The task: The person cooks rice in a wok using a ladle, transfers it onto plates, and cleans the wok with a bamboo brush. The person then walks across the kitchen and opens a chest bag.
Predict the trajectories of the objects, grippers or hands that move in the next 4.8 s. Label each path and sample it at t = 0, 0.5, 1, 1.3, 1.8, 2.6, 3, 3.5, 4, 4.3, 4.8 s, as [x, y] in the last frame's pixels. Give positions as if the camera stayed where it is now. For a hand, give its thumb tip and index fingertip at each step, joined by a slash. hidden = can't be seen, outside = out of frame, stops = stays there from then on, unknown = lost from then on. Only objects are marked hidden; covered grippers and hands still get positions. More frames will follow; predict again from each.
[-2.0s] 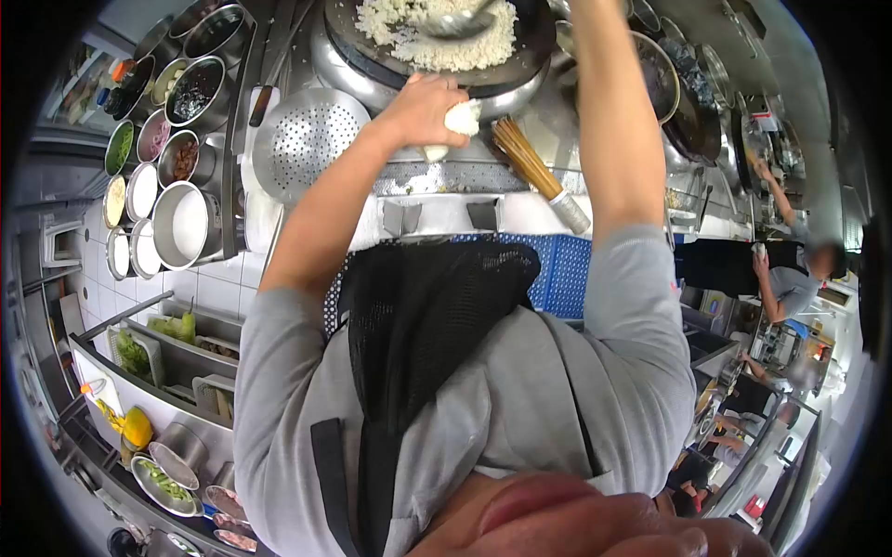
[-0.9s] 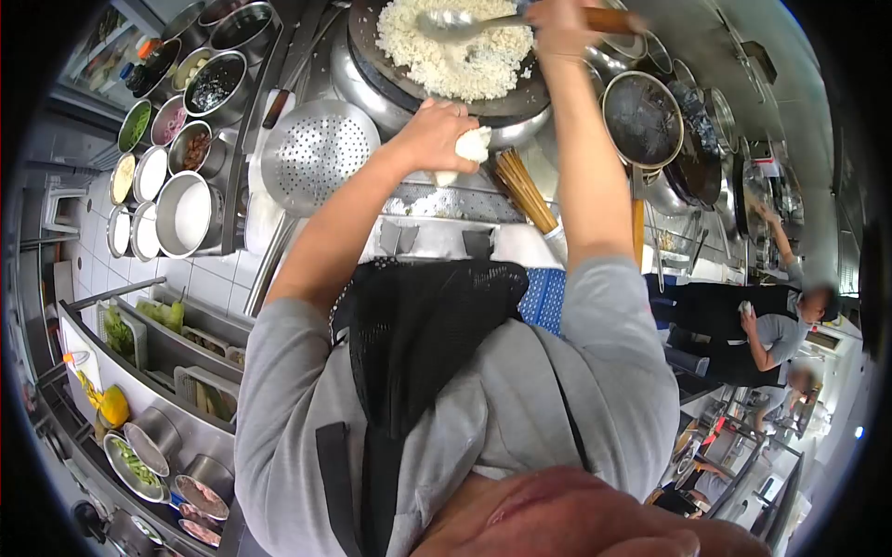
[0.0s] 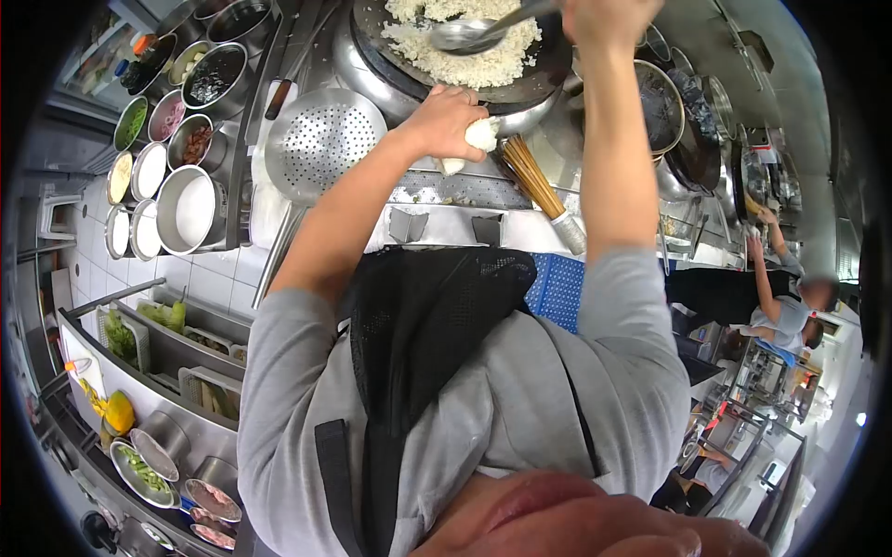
metal ladle with wooden handle: [527, 13] [540, 37] [617, 51] outside outside [582, 33] [613, 52] [561, 135] [568, 129] [530, 86] [551, 94]
white cloth: [477, 136] [477, 136] [478, 135] [481, 134] [479, 134] [472, 142] [473, 140] [469, 137] [389, 210] [393, 294] [484, 274]
white rice: [460, 38] [471, 39] [472, 22] [485, 21] [471, 25] [527, 40] [540, 47] [555, 71] [499, 59] [514, 60] [489, 40]
left hand: [476, 155]/[478, 119] [476, 159]/[479, 119] [478, 155]/[481, 121] [482, 156]/[480, 119] [480, 159]/[479, 125] [479, 157]/[482, 121] [478, 159]/[478, 130] [474, 155]/[479, 125] [406, 226]/[397, 194] [411, 301]/[402, 286] [486, 286]/[488, 268]
right hand: outside [596, 6]/[604, 25] [681, 33]/[680, 46] outside outside outside [642, 14]/[643, 33] [580, 168]/[566, 141] [575, 174]/[577, 136] [533, 100]/[528, 71] [567, 122]/[562, 91]

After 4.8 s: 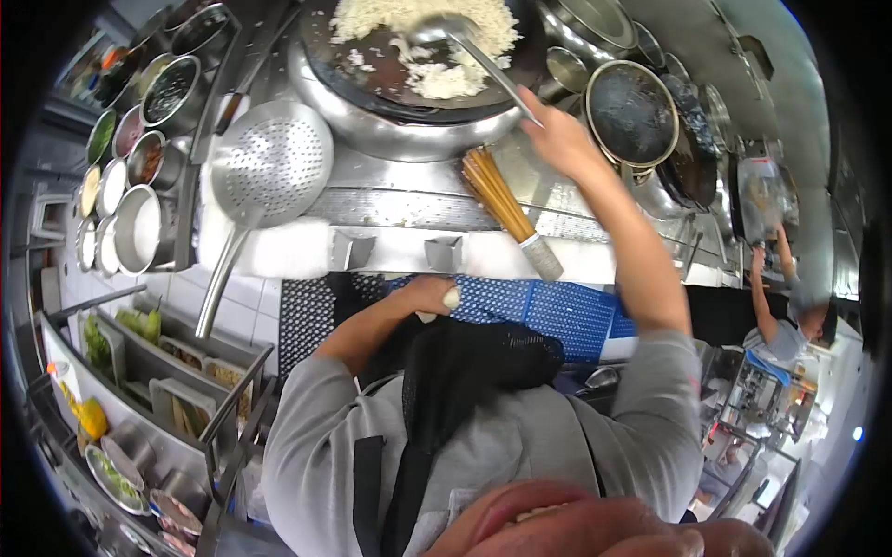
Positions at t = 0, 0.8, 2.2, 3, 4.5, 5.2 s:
black wok: [424, 36] [424, 36] [420, 88] [424, 58] [424, 66] [419, 74]
metal ladle with wooden handle: [513, 95] [513, 120] [521, 145] [545, 190] [544, 214] [539, 207]
white cloth: [446, 299] [391, 316] [383, 209] [395, 116] [403, 157] [384, 132]
white rice: [432, 33] [440, 31] [469, 95] [375, 74] [409, 76] [390, 94]
left hand: [447, 313]/[451, 293] [397, 331]/[398, 312] [388, 173]/[397, 170] [393, 97]/[402, 101] [402, 126]/[407, 127] [382, 107]/[386, 110]
right hand: [532, 127]/[527, 90] [530, 150]/[529, 116] [523, 161]/[526, 111] [554, 236]/[553, 181] [572, 283]/[556, 205] [553, 240]/[538, 178]

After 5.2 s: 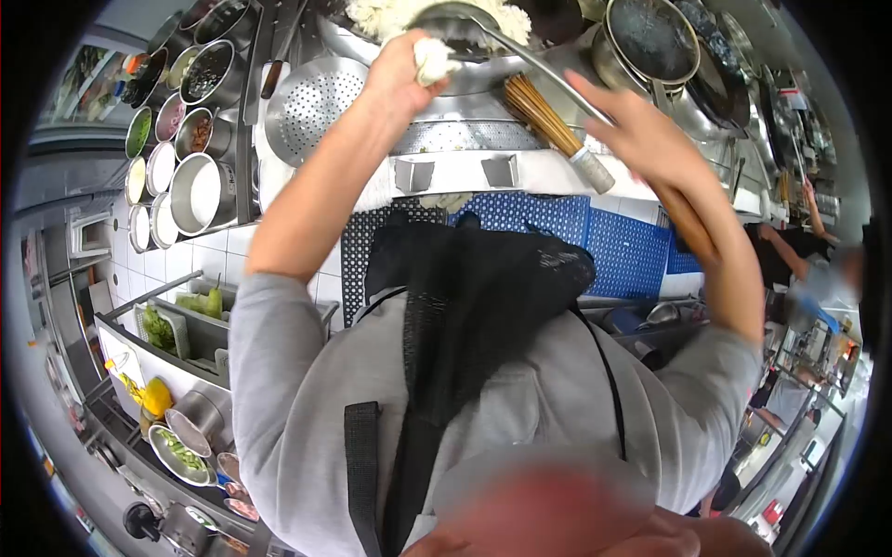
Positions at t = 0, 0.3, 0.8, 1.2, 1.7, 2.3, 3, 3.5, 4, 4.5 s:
black wok: [449, 17] [435, 8] outside outside outside [444, 12] [435, 13] outside outside outside
metal ladle with wooden handle: [578, 97] [554, 85] [496, 12] [480, 24] [523, 32] [520, 36] [517, 64] outside [512, 26] [580, 88]
white cloth: [431, 58] [434, 108] [438, 47] [439, 47] [456, 48] [442, 106] [424, 119] [436, 44] [439, 46] [449, 45]
white rice: [435, 18] [425, 0] outside outside outside outside [452, 8] outside outside outside
left hand: [425, 38]/[430, 40] [429, 82]/[431, 81] [437, 30]/[441, 33] [441, 29]/[442, 32] [451, 32]/[454, 35] [441, 90]/[442, 85] [419, 82]/[423, 78] [436, 27]/[438, 30] [437, 28]/[439, 31] [436, 23]/[444, 27]
right hand: [596, 123]/[572, 75] [574, 111]/[559, 62] [500, 20]/outside [494, 42]/[481, 10] [539, 55]/[530, 20] [536, 68]/[528, 24] [530, 92]/[514, 45] outside [531, 47]/[516, 11] [601, 122]/[574, 69]

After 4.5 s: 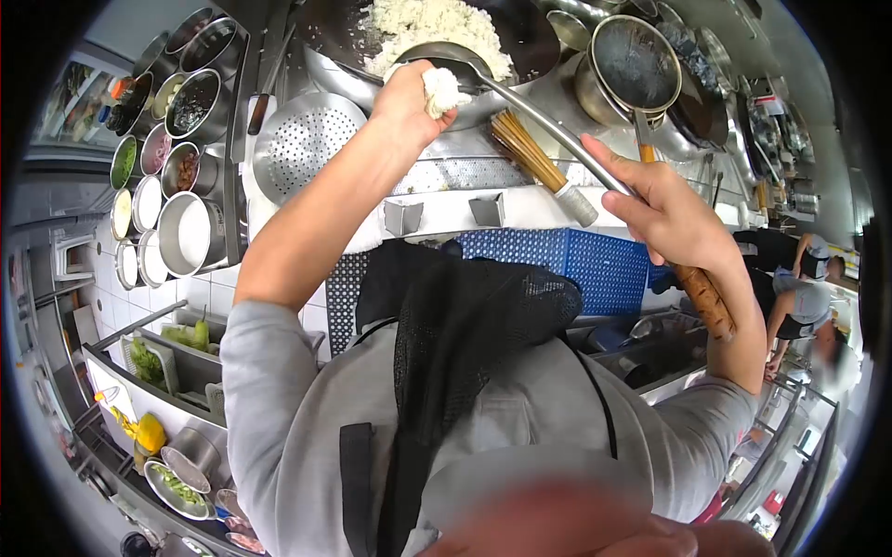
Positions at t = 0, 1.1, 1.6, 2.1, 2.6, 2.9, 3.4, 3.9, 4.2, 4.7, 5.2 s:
black wok: [429, 28] [432, 18] [421, 19] [435, 35] [454, 56] [445, 61] [442, 54] [428, 23] [422, 22] [433, 28] [447, 57]
metal ladle with wooden handle: [574, 146] [567, 113] [517, 87] [518, 66] [565, 138] [550, 131] [536, 119] [475, 59] [523, 78] [527, 73] [536, 117]
white cloth: [440, 89] [431, 86] [435, 89] [447, 88] [443, 111] [433, 129] [430, 178] [432, 88] [435, 90] [448, 89] [441, 125]
white rice: [435, 31] [412, 23] [417, 28] [436, 41] [453, 50] [428, 47] [449, 39] [423, 28] [426, 32] [442, 39] [450, 49]
left hand: [429, 65]/[436, 69] [429, 70]/[432, 72] [435, 70]/[437, 75] [444, 74]/[447, 71] [443, 97]/[447, 99] [433, 111]/[436, 111] [431, 139]/[433, 136] [433, 71]/[433, 75] [437, 73]/[436, 75] [441, 78]/[449, 77] [438, 107]/[439, 109]
right hand: [594, 181]/[569, 125] [585, 158]/[578, 107] [527, 106]/[517, 68] [528, 91]/[522, 58] [575, 156]/[561, 110] [558, 150]/[548, 103] [554, 144]/[540, 97] [482, 75]/[478, 47] [527, 98]/[525, 66] [538, 102]/[532, 63] [550, 140]/[539, 95]

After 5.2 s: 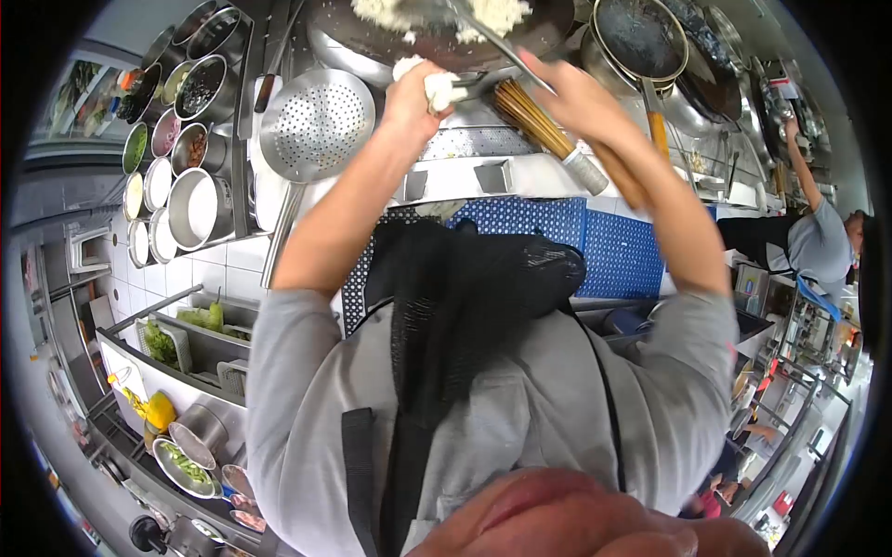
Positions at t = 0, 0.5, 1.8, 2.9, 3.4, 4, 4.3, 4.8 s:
black wok: [439, 22] [424, 11] outside [427, 20] [424, 10] outside stops
metal ladle with wooden handle: [530, 72] [566, 103] [474, 12] [521, 73] [510, 59] [468, 21] [515, 31] [519, 31]
white cloth: [438, 88] [425, 58] [429, 60] [427, 99] [426, 122] [433, 54] [436, 56] [448, 64]
white rice: [440, 14] [420, 12] outside [439, 2] outside outside outside [424, 2]
left hand: [434, 70]/[435, 73] [420, 38]/[422, 42] [428, 39]/[435, 44] [421, 70]/[427, 71] [427, 92]/[431, 90] [432, 36]/[433, 40] [434, 36]/[437, 41] [438, 49]/[448, 50]
right hand: [546, 94]/[531, 51] [587, 128]/[560, 79] [483, 33]/[480, 8] [533, 101]/[523, 55] [535, 98]/[519, 52] [476, 39]/[472, 17] [520, 51]/[514, 22] [532, 61]/[530, 28]

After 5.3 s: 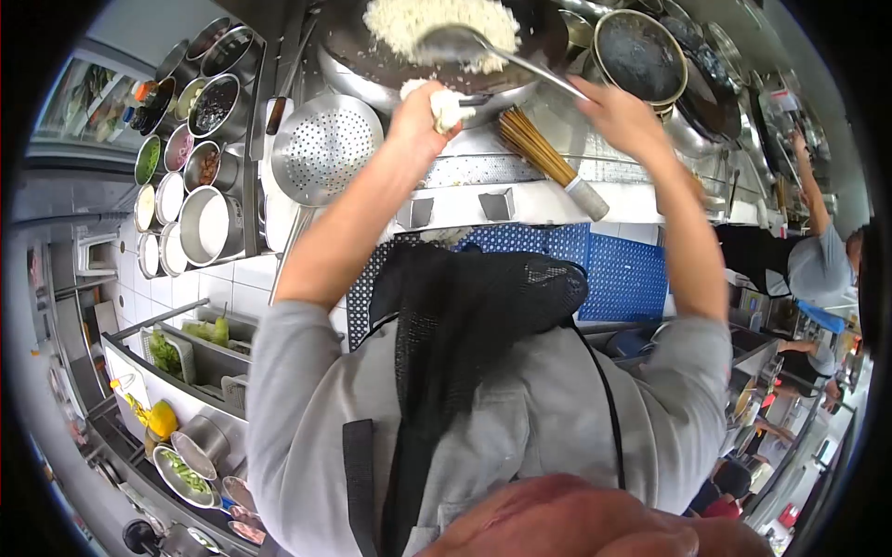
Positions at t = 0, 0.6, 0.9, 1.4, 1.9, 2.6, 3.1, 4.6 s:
black wok: [443, 33] [446, 26] [437, 25] [427, 42] [427, 38] [426, 22] [441, 40] [447, 125]
metal ladle with wooden handle: [557, 81] [538, 67] [552, 84] [535, 85] [531, 82] [516, 81] [520, 123] [479, 301]
white cloth: [442, 106] [426, 109] [430, 99] [427, 171] [424, 161] [364, 125] [380, 150] [321, 209]
white rice: [440, 25] [436, 18] [426, 25] [428, 18] [420, 10] [439, 7] [436, 42] [456, 143]
left hand: [435, 84]/[441, 88] [426, 93]/[430, 92] [425, 88]/[431, 85] [423, 127]/[427, 125] [423, 134]/[426, 131] [375, 111]/[376, 106] [387, 128]/[394, 130] [340, 184]/[345, 178]
right hand: [587, 104]/[578, 81] [570, 92]/[564, 80] [585, 111]/[575, 87] [570, 120]/[562, 94] [560, 109]/[555, 87] [522, 81]/[508, 86] [509, 243]/[510, 243] [470, 277]/[453, 262]

